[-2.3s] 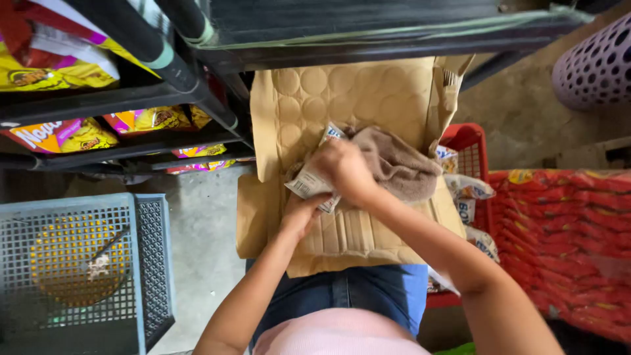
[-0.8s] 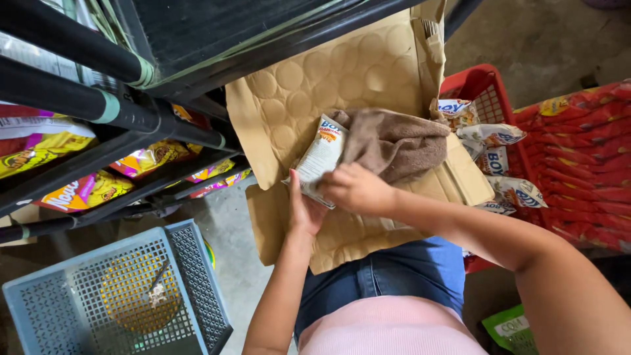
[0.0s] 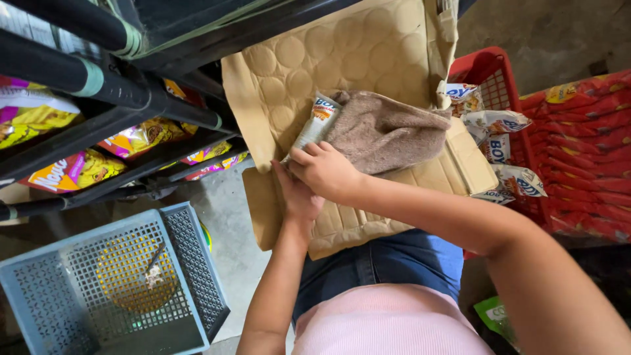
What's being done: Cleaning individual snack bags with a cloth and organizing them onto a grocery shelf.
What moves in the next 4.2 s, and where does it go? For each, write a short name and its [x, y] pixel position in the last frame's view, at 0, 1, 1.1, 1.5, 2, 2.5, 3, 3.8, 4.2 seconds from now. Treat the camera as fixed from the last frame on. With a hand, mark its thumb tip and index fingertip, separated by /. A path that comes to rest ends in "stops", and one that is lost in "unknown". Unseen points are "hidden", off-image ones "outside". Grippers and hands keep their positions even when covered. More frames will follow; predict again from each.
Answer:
white Boy Bawang snack bag: [311, 136] [324, 145] [321, 148] [323, 147] [323, 142] [322, 142] [319, 144] [318, 149] [314, 146]
brown cloth: [386, 131] [399, 130] [407, 132] [404, 129] [406, 130] [405, 128] [404, 127] [402, 128] [398, 127]
left hand: [275, 163]/[299, 158] [310, 152]/[316, 156] [316, 155]/[320, 155] [316, 154]/[314, 155] [314, 151]/[314, 150] [311, 152]/[311, 153] [313, 156]/[311, 152] [313, 159]/[309, 150] [302, 158]/[307, 155]
right hand: [295, 174]/[297, 169] [352, 179]/[346, 176] [339, 142]/[338, 133] [322, 103]/[319, 98] [356, 124]/[355, 120] [343, 116]/[346, 115] [339, 128]/[329, 126] [321, 127]/[315, 124] [324, 143]/[322, 140]

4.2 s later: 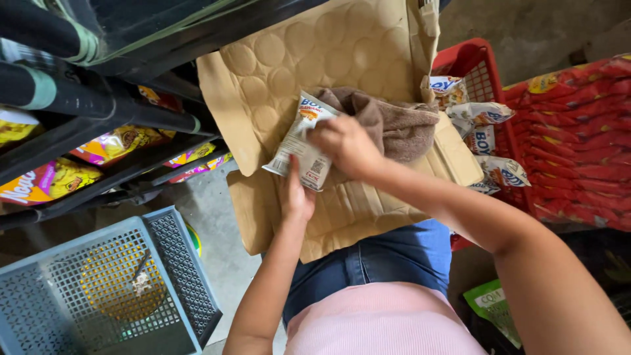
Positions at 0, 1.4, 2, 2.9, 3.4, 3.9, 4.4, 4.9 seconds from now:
left hand: [291, 157]/[296, 154] [280, 150]/[291, 150] [280, 149]/[293, 148] [274, 148]/[295, 146] [304, 159]/[301, 154] [260, 156]/[289, 149] [254, 154]/[286, 151] [262, 165]/[297, 154]
right hand: [313, 143]/[310, 139] [334, 134]/[329, 121] [328, 165]/[318, 160] [334, 191]/[322, 189] [297, 156]/[287, 148] [306, 134]/[298, 131] [315, 191]/[310, 185] [301, 178]/[296, 175]

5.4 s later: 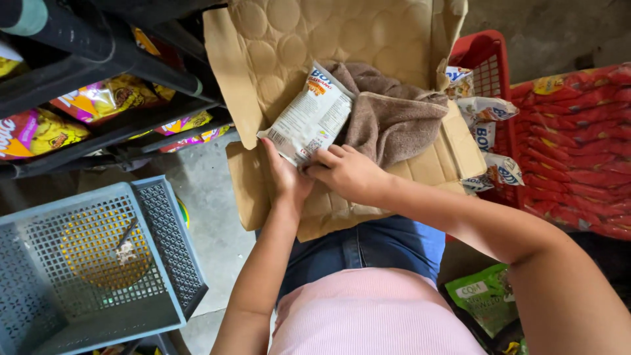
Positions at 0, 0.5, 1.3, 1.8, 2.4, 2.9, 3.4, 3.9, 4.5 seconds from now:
white Boy Bawang snack bag: [311, 116] [310, 123] [319, 140] [323, 143] [314, 135] [315, 128] [316, 126] [314, 138] [314, 137]
brown cloth: [390, 115] [391, 106] [401, 103] [405, 103] [400, 110] [387, 113] [388, 110] stops
left hand: [252, 130]/[288, 122] [317, 141]/[297, 134] [313, 178]/[340, 156] [310, 177]/[337, 155] [296, 174]/[282, 158] [317, 164]/[307, 153] [316, 164]/[305, 151] [322, 162]/[306, 150] [324, 163]/[307, 148]
right hand: [314, 176]/[313, 174] [355, 149]/[355, 146] [317, 115]/[315, 110] [313, 107]/[309, 103] [325, 93]/[323, 94] [298, 155]/[296, 150] [298, 149]/[294, 151] [307, 119]/[309, 118] [303, 109]/[305, 105]

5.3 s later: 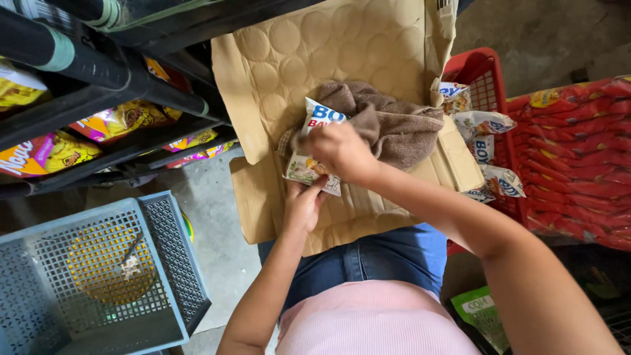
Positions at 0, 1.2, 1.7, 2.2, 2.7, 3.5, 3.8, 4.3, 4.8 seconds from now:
white Boy Bawang snack bag: [315, 145] [316, 149] [317, 145] [315, 149] [316, 143] [319, 149] [320, 149] [316, 146] [330, 150]
brown cloth: [385, 124] [389, 130] [386, 130] [392, 128] [389, 131] [391, 128] [394, 130] [391, 128] [395, 134]
left hand: [326, 178]/[308, 161] [326, 180]/[304, 162] [321, 180]/[305, 162] [322, 177]/[302, 160] [319, 179]/[302, 161] [325, 178]/[302, 161] [325, 178]/[302, 159] [323, 178]/[304, 160] [289, 164]/[301, 157]
right hand: [306, 154]/[305, 154] [318, 118]/[318, 113] [317, 181]/[306, 174] [321, 114]/[320, 104] [309, 157]/[304, 146] [314, 102]/[313, 92] [316, 103]/[315, 92] [298, 155]/[288, 149] [346, 84]/[339, 78]

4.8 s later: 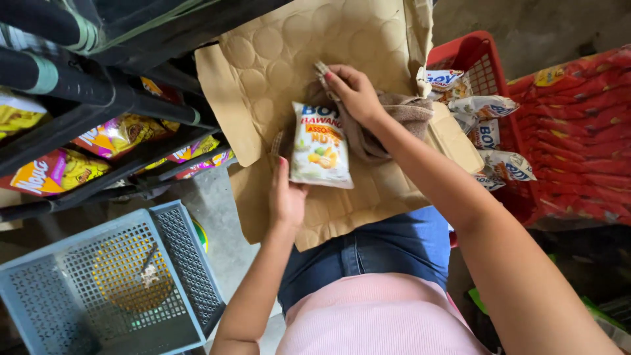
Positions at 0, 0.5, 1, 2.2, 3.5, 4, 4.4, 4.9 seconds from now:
white Boy Bawang snack bag: [320, 145] [334, 158] [307, 138] [299, 128] [305, 130] [291, 133] [285, 132] [283, 133]
brown cloth: [383, 122] [377, 119] [381, 124] [376, 121] [367, 126] [368, 122] [361, 125] [358, 125]
left hand: [280, 163]/[293, 156] [332, 136]/[313, 131] [299, 135]/[280, 118] [304, 141]/[299, 116] [310, 123]/[279, 70] [299, 150]/[282, 121] [307, 146]/[279, 117] [269, 117]/[280, 111]
right hand: [328, 78]/[321, 74] [345, 68]/[337, 68] [344, 74]/[337, 72] [291, 160]/[288, 152] [334, 131]/[331, 128] [309, 129]/[303, 126] [302, 140]/[297, 132] [289, 164]/[275, 156]

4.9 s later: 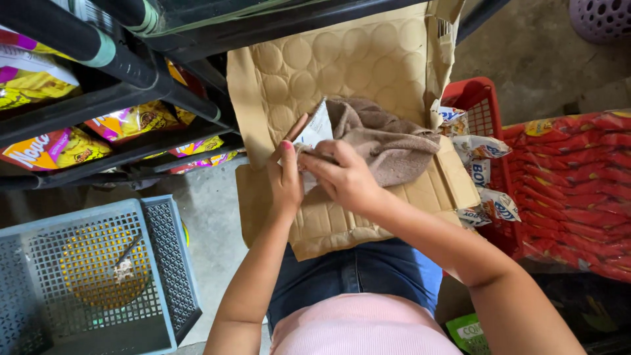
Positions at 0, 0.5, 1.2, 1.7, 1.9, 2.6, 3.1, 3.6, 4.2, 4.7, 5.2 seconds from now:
white Boy Bawang snack bag: [314, 138] [308, 149] [313, 153] [306, 158] [309, 161] [310, 153] [303, 151] [313, 138] [312, 147] stops
brown cloth: [385, 142] [390, 141] [398, 142] [390, 140] [391, 141] [394, 143] [386, 142] [389, 143] [392, 141] stops
left hand: [306, 120]/[311, 117] [287, 142]/[305, 120] [297, 145]/[304, 124] [296, 123]/[295, 121] [305, 127]/[300, 123] [292, 124]/[294, 127] [280, 123]/[283, 124] [278, 149]/[277, 145] [283, 148]/[290, 148] [287, 148]/[290, 145] [289, 149]/[293, 146]
right hand: [312, 169]/[301, 159] [325, 143]/[312, 135] [326, 121]/[316, 113] [311, 142]/[305, 134] [312, 143]/[308, 136] [326, 152]/[324, 147] [339, 163]/[337, 160] [379, 97]/[375, 95] [317, 129]/[316, 126] [334, 95]/[333, 97] [322, 103]/[323, 99]

